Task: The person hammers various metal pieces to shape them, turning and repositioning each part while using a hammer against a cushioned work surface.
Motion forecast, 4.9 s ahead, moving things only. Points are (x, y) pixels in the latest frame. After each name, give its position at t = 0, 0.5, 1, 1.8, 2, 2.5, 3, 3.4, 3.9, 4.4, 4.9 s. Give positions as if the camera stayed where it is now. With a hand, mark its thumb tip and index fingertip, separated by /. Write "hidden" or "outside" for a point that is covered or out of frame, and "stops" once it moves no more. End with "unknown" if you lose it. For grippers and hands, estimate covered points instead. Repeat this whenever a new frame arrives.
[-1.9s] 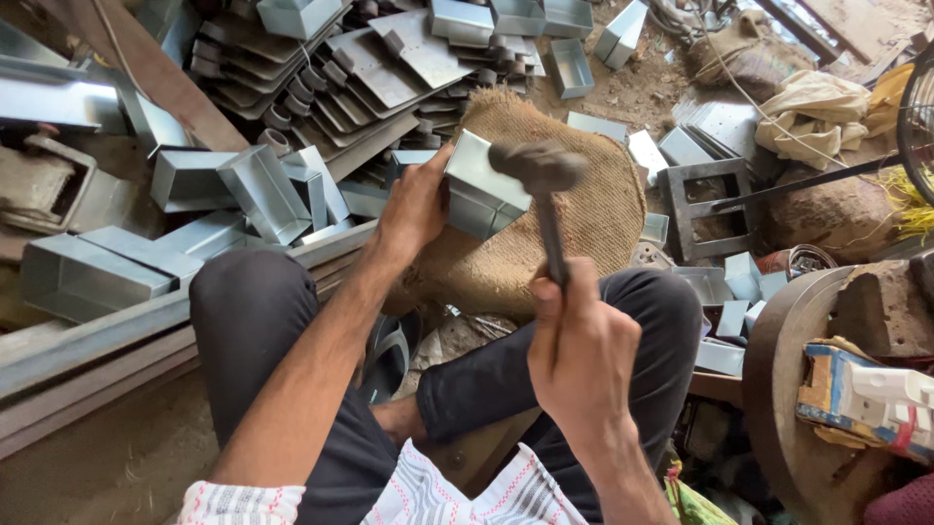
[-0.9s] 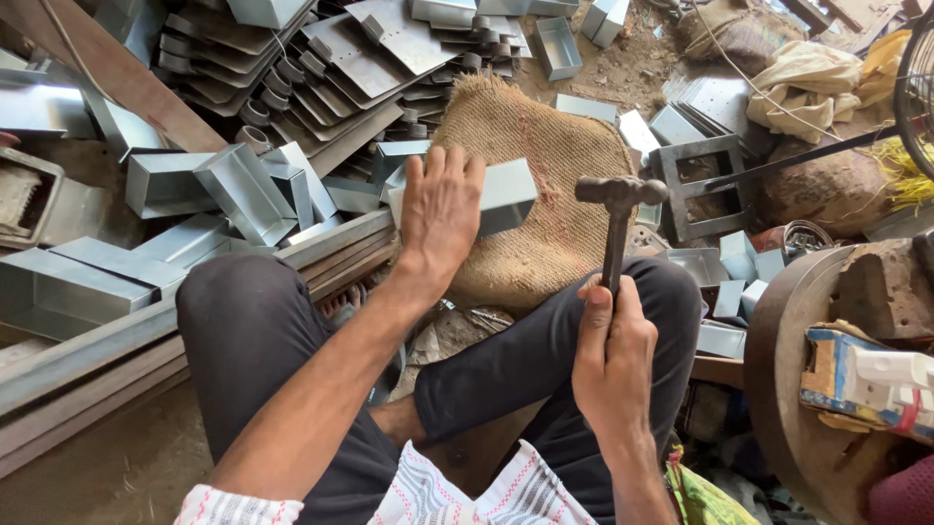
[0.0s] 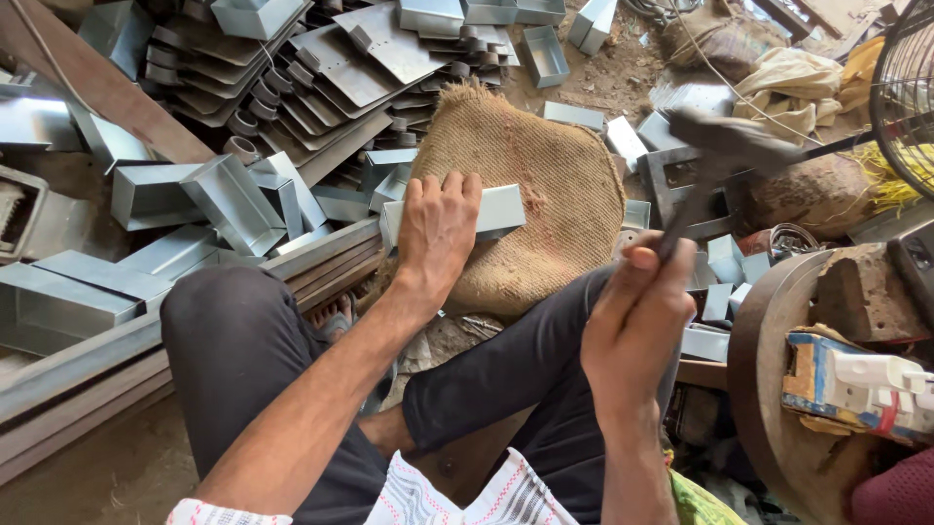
ball-peen hammer: (689, 204) (558, 227) (548, 220) (578, 221) (675, 229) (664, 219) (603, 204) (598, 197) (590, 199) stops
folded sheet-metal box: (470, 214) (470, 212) (466, 207) (468, 203) (468, 203) (467, 203) (473, 250) (474, 227) (466, 213) stops
left hand: (457, 201)/(455, 195) (457, 198)/(455, 193) (456, 193)/(455, 185) (454, 194)/(454, 183) (454, 197)/(452, 185) (462, 235)/(457, 180) (483, 289)/(447, 212) (478, 280)/(449, 190) (479, 269)/(446, 174) stops
right hand: (644, 254)/(632, 258) (555, 257)/(554, 263) (543, 250)/(537, 257) (559, 264)/(551, 267) (607, 271)/(599, 272) (619, 256)/(604, 263) (599, 206)/(577, 211) (589, 205)/(567, 214) (572, 215)/(562, 224) stops

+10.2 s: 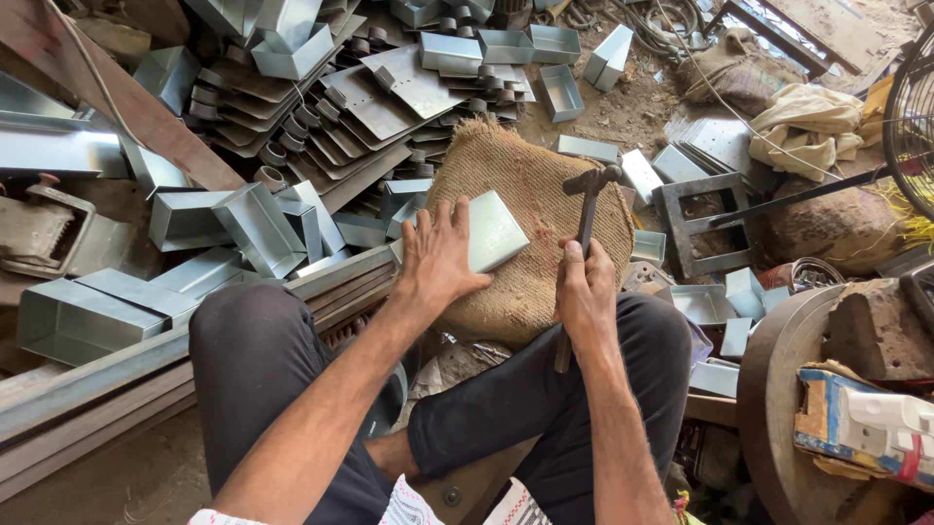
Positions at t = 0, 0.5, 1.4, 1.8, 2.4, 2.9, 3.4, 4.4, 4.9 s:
ball-peen hammer: (585, 223) (587, 224) (520, 243) (525, 241) (603, 250) (567, 251) (551, 306) (568, 279) (560, 271)
folded sheet-metal box: (479, 235) (464, 223) (446, 217) (448, 219) (446, 223) (466, 197) (499, 208) stops
left hand: (484, 292)/(458, 198) (471, 278)/(440, 188) (462, 269)/(418, 185) (462, 268)/(416, 187) (460, 273)/(419, 190) (479, 258)/(431, 169) (503, 268)/(471, 170) (499, 268)/(462, 165) (501, 261)/(462, 161)
right hand: (574, 242)/(559, 245) (578, 241)/(561, 248) (515, 267)/(522, 215) (521, 265)/(528, 214) (564, 274)/(606, 229) (555, 275)/(586, 226) (556, 351)/(571, 289) (566, 320)/(582, 259) (556, 311)/(575, 252)

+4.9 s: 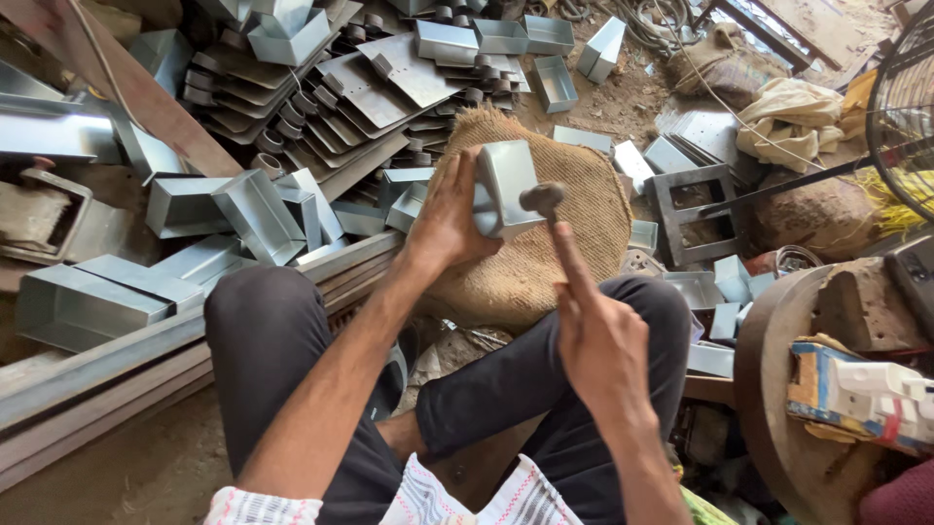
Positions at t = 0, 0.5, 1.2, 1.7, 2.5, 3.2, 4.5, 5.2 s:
ball-peen hammer: (563, 248) (556, 240) (738, 217) (702, 230) (558, 233) (695, 242) (580, 248) (631, 258)
right hand: (559, 287)/(579, 228) (559, 282)/(569, 213) (659, 274)/(726, 217) (637, 274)/(700, 216) (556, 279)/(569, 210) (633, 301)/(697, 252) (565, 289)/(593, 237) (599, 281)/(654, 245)

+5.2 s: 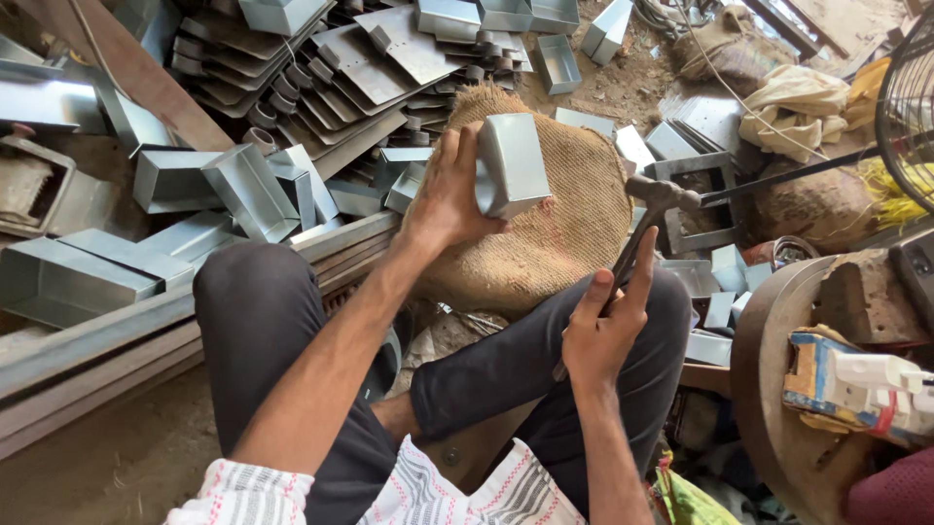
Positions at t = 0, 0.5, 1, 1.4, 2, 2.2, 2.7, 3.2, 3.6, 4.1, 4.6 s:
ball-peen hammer: (633, 248) (584, 238) (591, 224) (612, 212) (594, 205) (561, 211) (568, 245) (535, 272) (613, 263) (608, 220) (552, 226)
folded sheet-metal box: (511, 166) (472, 225) (481, 220) (482, 219) (485, 218) (488, 217) (491, 219) (488, 222) (493, 219) (492, 217) (478, 230)
left hand: (505, 233)/(474, 126) (483, 207)/(459, 213) (489, 195)/(465, 213) (491, 195)/(467, 209) (488, 195)/(468, 212) (491, 193)/(471, 208) (493, 194)/(474, 206) (492, 191)/(473, 213) (494, 193)/(473, 212) (497, 202)/(478, 209) (498, 223)/(483, 214)
right hand: (601, 270)/(657, 235) (566, 270)/(599, 222) (568, 265)/(604, 212) (591, 263)/(633, 207) (564, 243)/(610, 192) (548, 245)/(567, 183) (556, 284)/(587, 228) (526, 306)/(548, 248) (576, 299)/(634, 258) (590, 254)/(628, 199) (544, 247)/(555, 197)

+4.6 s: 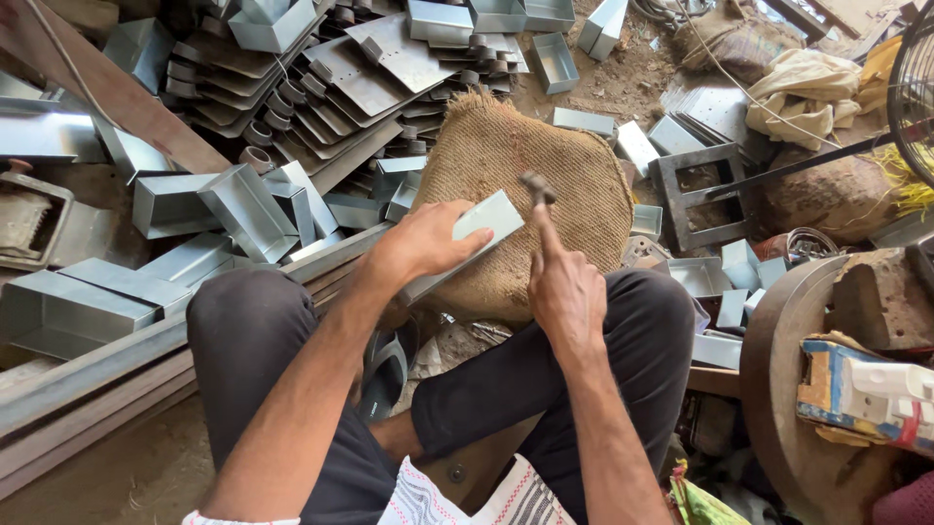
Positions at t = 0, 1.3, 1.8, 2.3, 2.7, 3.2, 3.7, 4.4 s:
ball-peen hammer: (546, 233) (533, 253) (533, 253) (533, 249) (534, 249) (532, 250) (541, 241) (626, 193)
folded sheet-metal box: (470, 241) (469, 245) (471, 266) (481, 188) (497, 173) (498, 175) (501, 177) (504, 208)
left hand: (490, 234)/(475, 224) (497, 240)/(480, 219) (502, 276)/(453, 216) (470, 249)/(461, 145) (499, 228)/(475, 112) (509, 234)/(457, 110) (510, 233)/(477, 127) (496, 272)/(493, 149)
right hand: (539, 255)/(548, 203) (522, 394)/(548, 387) (541, 225)/(551, 227) (516, 263)/(540, 228) (517, 261)/(539, 227) (520, 259)/(539, 230) (532, 240)/(543, 218) (624, 220)/(605, 201)

